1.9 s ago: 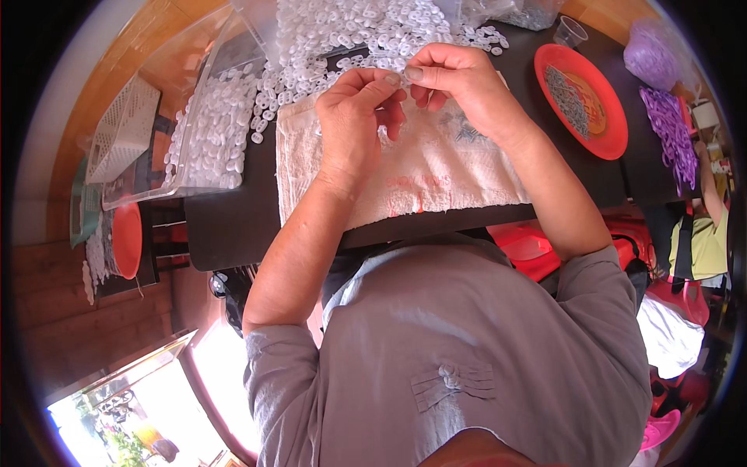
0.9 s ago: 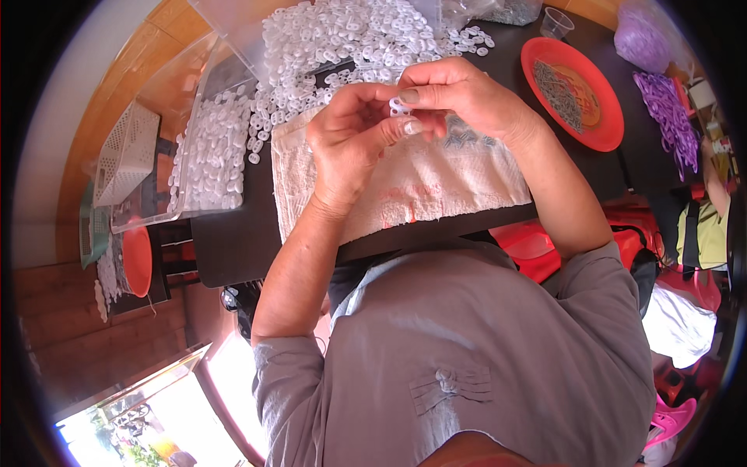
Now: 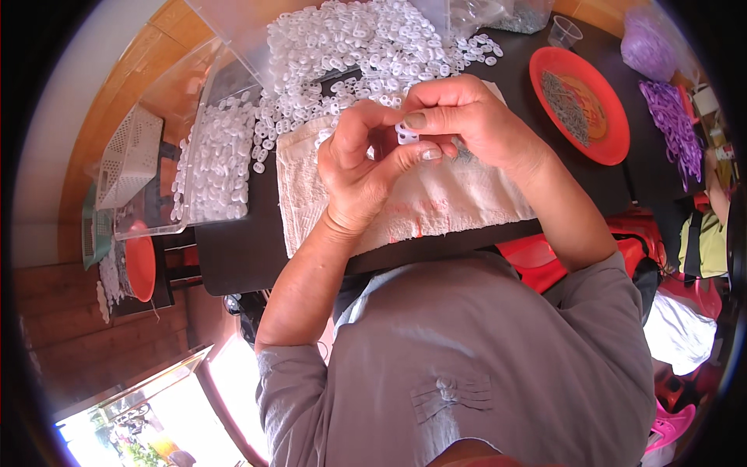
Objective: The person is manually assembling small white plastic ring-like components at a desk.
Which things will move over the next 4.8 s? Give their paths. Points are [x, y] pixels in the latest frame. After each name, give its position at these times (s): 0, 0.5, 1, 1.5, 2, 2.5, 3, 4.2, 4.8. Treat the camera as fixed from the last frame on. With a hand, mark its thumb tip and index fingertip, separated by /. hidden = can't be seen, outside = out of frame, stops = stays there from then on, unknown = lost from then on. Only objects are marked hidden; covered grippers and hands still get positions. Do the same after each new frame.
small white plastic ring assembly: [406, 133] [406, 142] [320, 113] hidden hidden hidden hidden hidden hidden
left hand: [427, 146]/[397, 125] [428, 158]/[398, 137] [333, 114]/[301, 108] [155, 138]/[143, 137] [413, 143]/[411, 138] [410, 126]/[413, 130] [406, 126]/[409, 129] [385, 146]/[389, 140] [389, 112]/[394, 110]
right hand: [407, 118]/[409, 133] [408, 135]/[412, 148] [410, 101]/[413, 110] [452, 135]/[445, 135] [433, 132]/[435, 128] [431, 127]/[425, 122] [430, 117]/[423, 116] [410, 104]/[410, 103] [406, 107]/[404, 109]

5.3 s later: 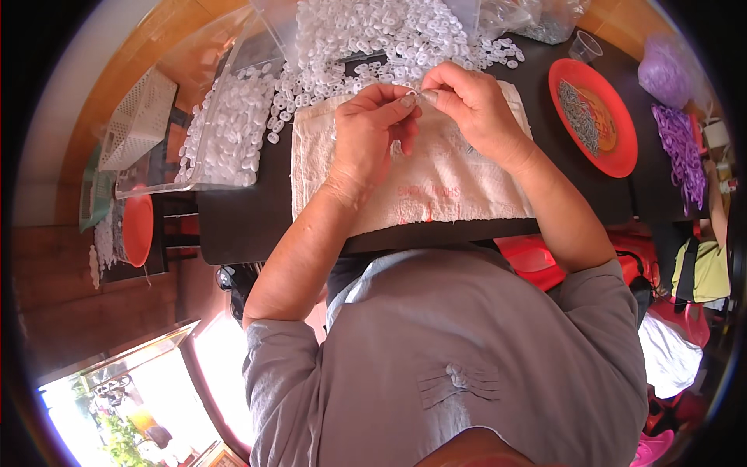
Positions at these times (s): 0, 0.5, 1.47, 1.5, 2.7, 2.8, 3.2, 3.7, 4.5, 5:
small white plastic ring assembly: [414, 93] [411, 99] [412, 97] [412, 97] [364, 72] [337, 70] hidden hidden hidden [404, 90]
left hand: [406, 98]/[412, 97] [406, 102]/[406, 102] [407, 104]/[413, 95] [409, 105]/[413, 97] [363, 76]/[367, 77] [330, 72]/[335, 71] [336, 73]/[342, 75] [349, 75]/[353, 77] [371, 80]/[374, 81] [393, 92]/[395, 92]
right hand: [438, 95]/[433, 88] [431, 100]/[426, 95] [439, 97]/[428, 88] [439, 98]/[428, 89] [434, 79]/[429, 70] [438, 79]/[433, 72] [397, 97]/[397, 93] [424, 104]/[417, 98] [431, 110]/[431, 104] [430, 90]/[420, 84]

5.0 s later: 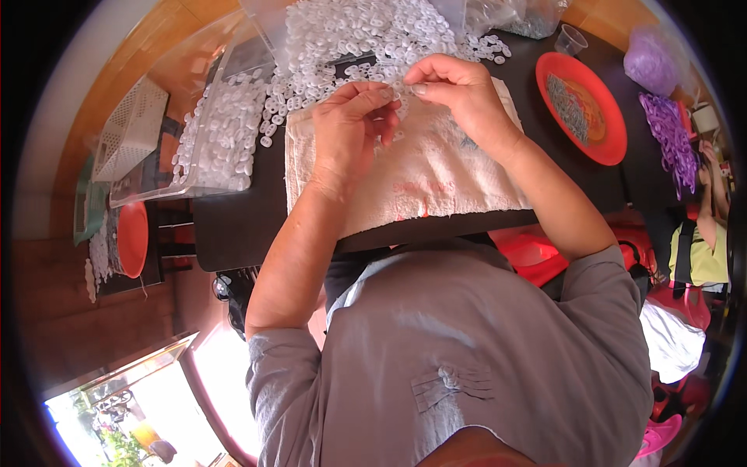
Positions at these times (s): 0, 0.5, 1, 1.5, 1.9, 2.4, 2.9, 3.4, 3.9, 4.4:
small white plastic ring assembly: [394, 89] [395, 92] [395, 92] [396, 89] [397, 93] [401, 89] [417, 103] [415, 107] [417, 115] [415, 120]
left hand: [384, 91]/[386, 91] [390, 97]/[392, 95] [387, 94]/[389, 93] [389, 92]/[389, 93] [390, 94]/[388, 95] [390, 95]/[388, 95] [423, 117]/[415, 94] [428, 124]/[408, 96] [427, 126]/[408, 106] [434, 139]/[410, 115]
right hand: [420, 88]/[411, 82] [416, 86]/[406, 80] [418, 83]/[408, 74] [416, 82]/[402, 72] [416, 84]/[402, 75] [414, 83]/[404, 86] [423, 100]/[422, 112] [416, 94]/[417, 112] [416, 105]/[422, 122] [414, 109]/[416, 125]

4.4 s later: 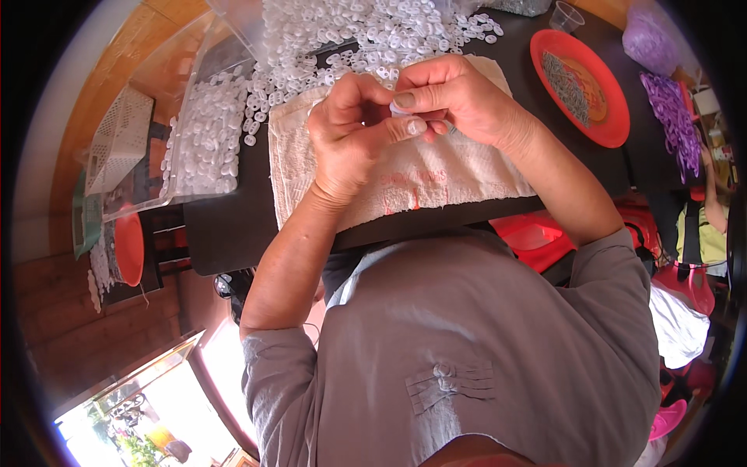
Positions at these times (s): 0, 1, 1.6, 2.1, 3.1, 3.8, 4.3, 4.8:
small white plastic ring assembly: [399, 107] [391, 107] [391, 107] [390, 109] [130, 101] hidden hidden hidden
left hand: [421, 126]/[393, 102] [413, 117]/[388, 104] [418, 118]/[386, 98] [416, 118]/[384, 106] [132, 104]/[126, 109] [388, 120]/[383, 111] [400, 92]/[402, 99] [391, 100]/[392, 113]
right hand: [397, 96]/[401, 113] [398, 98]/[401, 114] [399, 93]/[397, 108] [399, 93]/[398, 110] [441, 85]/[427, 83] [425, 98]/[416, 96] [424, 95]/[404, 76] [413, 82]/[412, 76]

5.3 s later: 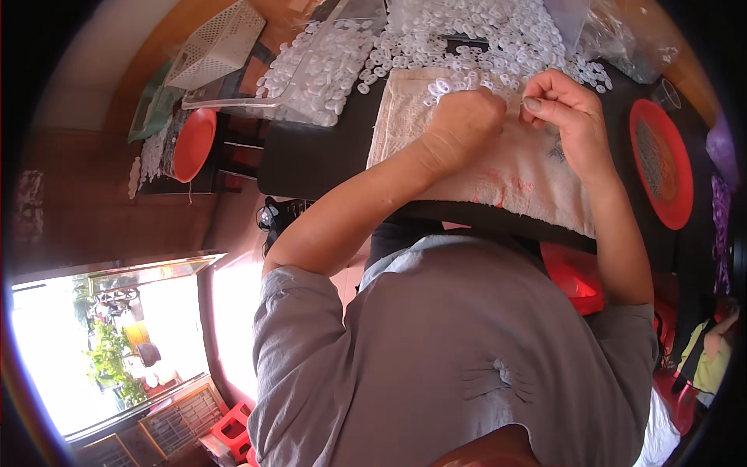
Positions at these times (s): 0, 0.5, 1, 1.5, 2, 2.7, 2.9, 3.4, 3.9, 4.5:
small white plastic ring assembly: hidden [521, 87] [520, 87] [520, 88] [517, 90] [513, 86] [515, 85] [507, 87] [471, 54] [489, 66]
left hand: [497, 128]/[488, 116] [512, 84]/[515, 87] [508, 85]/[514, 85] [508, 86]/[512, 87] [510, 88]/[511, 90] [503, 87]/[505, 87] [503, 88]/[502, 86] [502, 85]/[502, 89] [465, 55]/[465, 58] [479, 65]/[481, 67]
right hand: [532, 100]/[530, 100] [537, 83]/[531, 83] [529, 90]/[531, 89] [530, 86]/[529, 87] [528, 92]/[528, 89] [525, 86]/[523, 85] [529, 85]/[526, 80] [521, 95]/[518, 90] [529, 59]/[519, 50] [553, 102]/[540, 90]

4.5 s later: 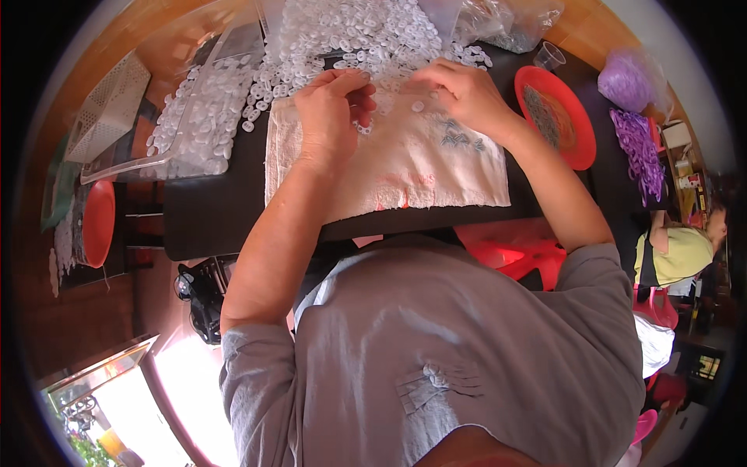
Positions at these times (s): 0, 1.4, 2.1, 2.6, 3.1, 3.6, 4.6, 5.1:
small white plastic ring assembly: [369, 75] [392, 86] [394, 89] [395, 91] [398, 88] [411, 98] [410, 115] [407, 96]
white plastic disc: [418, 106] [405, 80] [403, 82] [399, 86] hidden hidden hidden hidden
left hand: [359, 76]/[361, 77] [386, 88]/[381, 89] [388, 92]/[386, 93] [389, 92]/[386, 94] [390, 88]/[387, 90] [418, 111]/[411, 89] [424, 131]/[407, 111] [427, 115]/[413, 91]
right hand: [437, 93]/[422, 86] [414, 82]/[408, 78] [415, 86]/[407, 79] [409, 91]/[403, 84] [414, 84]/[401, 83] [422, 89]/[413, 103] [419, 108]/[415, 125] [417, 90]/[414, 107]

